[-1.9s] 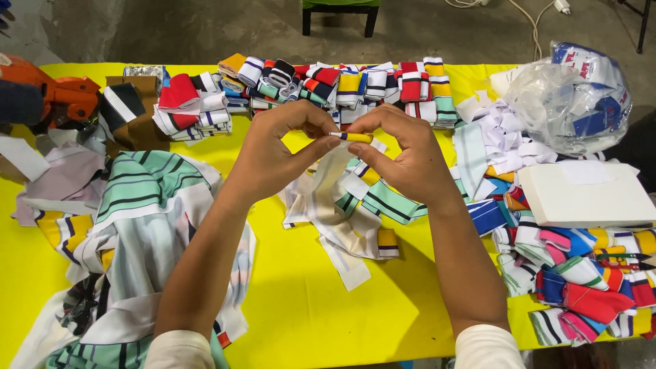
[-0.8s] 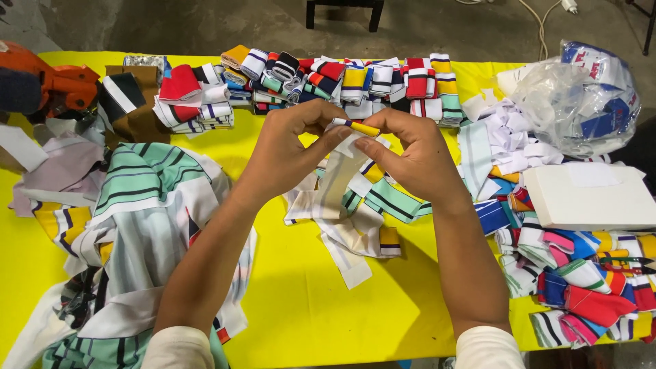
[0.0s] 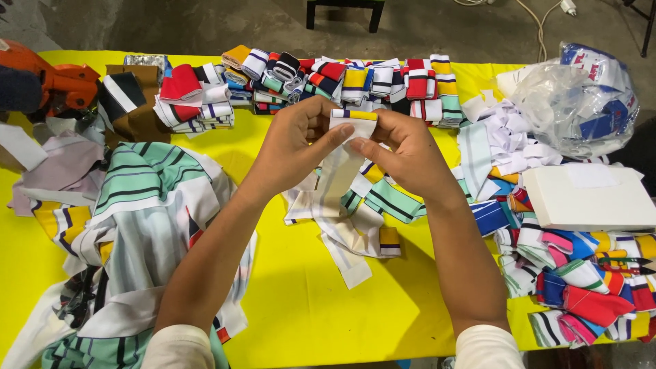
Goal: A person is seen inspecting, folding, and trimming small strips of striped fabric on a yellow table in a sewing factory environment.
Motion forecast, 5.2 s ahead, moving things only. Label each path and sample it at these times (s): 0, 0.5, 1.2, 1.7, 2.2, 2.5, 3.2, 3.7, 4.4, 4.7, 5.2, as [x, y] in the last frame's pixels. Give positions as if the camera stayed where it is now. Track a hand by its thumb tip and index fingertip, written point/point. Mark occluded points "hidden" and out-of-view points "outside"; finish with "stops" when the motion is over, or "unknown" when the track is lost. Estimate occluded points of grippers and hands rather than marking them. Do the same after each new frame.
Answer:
long yellow, navy and white fabric strip: [351, 133] [351, 129] [352, 153] [351, 144] [350, 127] [347, 125] [349, 144] [352, 116] [364, 84] [370, 85] [376, 75]
left hand: [348, 130]/[349, 119] [344, 134]/[345, 122] [331, 141]/[355, 135] [345, 138]/[352, 117] [343, 135]/[345, 112] [344, 133]/[347, 118] [333, 130]/[356, 111] [346, 109]/[350, 98] [363, 83]/[359, 81] [359, 79]/[361, 82] [359, 82]/[362, 68]
right hand: [355, 144]/[347, 131] [354, 138]/[348, 123] [387, 133]/[364, 127] [382, 127]/[364, 120] [355, 136]/[352, 125] [351, 137]/[350, 122] [369, 136]/[361, 124] [364, 113]/[361, 102] [375, 93]/[372, 74] [378, 94]/[376, 73] [389, 80]/[387, 61]

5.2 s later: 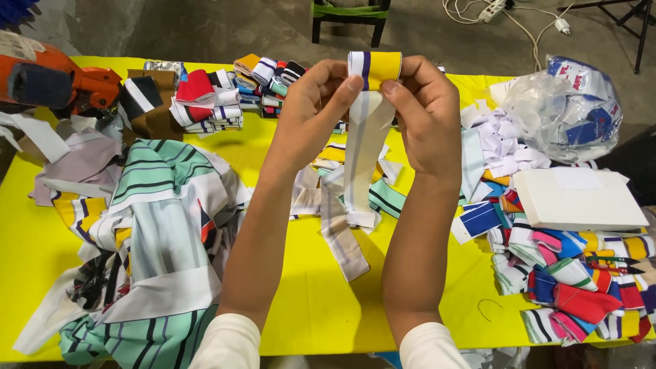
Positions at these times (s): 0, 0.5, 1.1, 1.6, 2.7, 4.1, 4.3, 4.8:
long yellow, navy and white fabric strip: [373, 78] [383, 83] [367, 93] [365, 78] [364, 112] [372, 86] [363, 79] [363, 70]
left hand: [358, 83]/[361, 72] [365, 97]/[367, 86] [354, 74]/[354, 86] [358, 82]/[352, 86] [342, 103]/[370, 107] [358, 81]/[351, 86] [346, 71]/[342, 78] [357, 85]/[359, 72]
right hand: [384, 81]/[383, 65] [391, 91]/[392, 74] [367, 84]/[374, 68] [365, 78]/[363, 73] [382, 99]/[377, 92] [377, 79]/[382, 63] [365, 87]/[367, 64] [369, 81]/[371, 61]

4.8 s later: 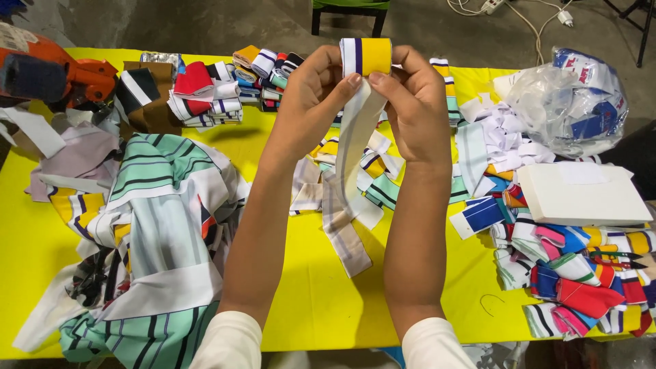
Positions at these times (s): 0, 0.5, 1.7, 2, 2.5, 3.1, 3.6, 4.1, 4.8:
long yellow, navy and white fabric strip: [365, 62] [370, 84] [361, 60] [363, 61] [363, 72] [361, 59] [353, 60] [363, 96] [345, 60]
left hand: [359, 76]/[361, 63] [346, 64]/[363, 48] [354, 69]/[357, 65] [349, 78]/[355, 63] [355, 65]/[352, 73] [350, 64]/[345, 77] [344, 64]/[344, 64] [326, 92]/[348, 76] [335, 56]/[334, 53]
right hand: [371, 73]/[373, 52] [378, 76]/[381, 63] [369, 68]/[365, 59] [380, 71]/[374, 58] [370, 67]/[376, 46] [369, 65]/[370, 58] [356, 72]/[351, 61] [396, 88]/[378, 72] [346, 66]/[344, 63]

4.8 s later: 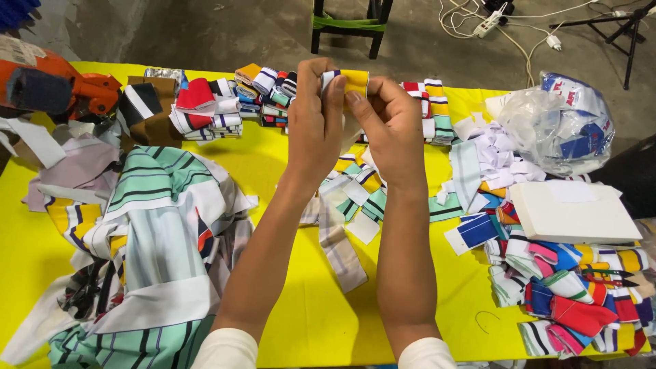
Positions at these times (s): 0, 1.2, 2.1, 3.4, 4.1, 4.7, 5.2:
long yellow, navy and white fabric strip: [347, 85] [360, 111] [364, 85] [348, 91] [355, 80] [362, 96] [360, 88]
left hand: [339, 81]/[337, 78] [340, 89]/[356, 78] [354, 88]/[346, 103] [337, 79]/[342, 78] [347, 93]/[353, 84] [359, 100]/[355, 100] [350, 100]/[355, 87]
right hand: [349, 91]/[346, 87] [369, 102]/[368, 88] [370, 91]/[369, 90] [368, 98]/[376, 37] [369, 91]/[366, 79] [375, 93]/[379, 73] [372, 102]/[369, 83]

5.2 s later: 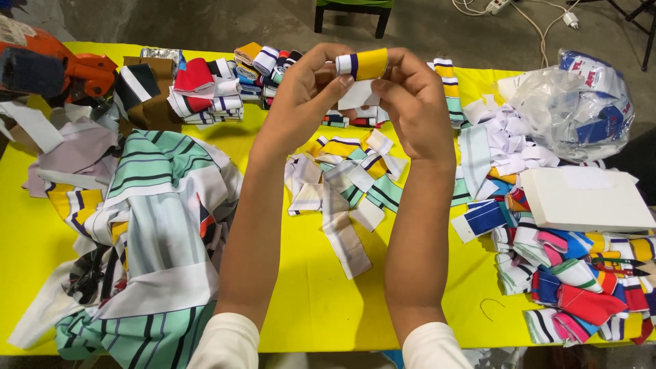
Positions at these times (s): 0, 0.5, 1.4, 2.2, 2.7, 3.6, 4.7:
long yellow, navy and white fabric strip: [362, 66] [362, 80] [454, 68] [443, 72] [440, 75] [453, 69] [453, 69]
mint green fabric strip with black stripe: [387, 193] [387, 193] [387, 193] [387, 193] [394, 185] [438, 136] [474, 102]
left hand: [351, 79]/[356, 65] [361, 83]/[360, 75] [406, 167]/[406, 158] [396, 173]/[397, 167] [396, 171]/[398, 164] [406, 148]/[404, 149] [380, 167]/[391, 80]
right hand: [375, 81]/[373, 60] [370, 70]/[369, 53] [459, 58]/[461, 54] [441, 68]/[451, 60] [438, 74]/[436, 73] [451, 87]/[454, 78] [442, 117]/[412, 122]

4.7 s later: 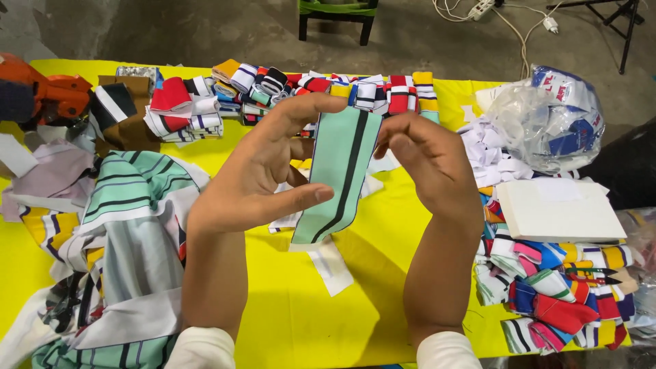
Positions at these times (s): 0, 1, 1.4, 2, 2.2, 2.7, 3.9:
mint green fabric strip with black stripe: [338, 174] [270, 182] [300, 239] [290, 272] stops
short yellow, navy and white fabric strip: [317, 159] [317, 159] [326, 155] [372, 162] [355, 177] [347, 155] [369, 166]
left hand: [333, 188]/[341, 107] [221, 168]/[204, 120] [312, 217]/[311, 217] [352, 201]/[341, 197] [311, 196]/[308, 199] [224, 222]/[227, 187] [316, 149]/[301, 107]
right hand: [394, 137]/[372, 139] [342, 154]/[336, 141] [334, 156]/[332, 158] [398, 140]/[378, 126] [426, 137]/[408, 127] [493, 118]/[479, 101] [387, 177]/[382, 162]

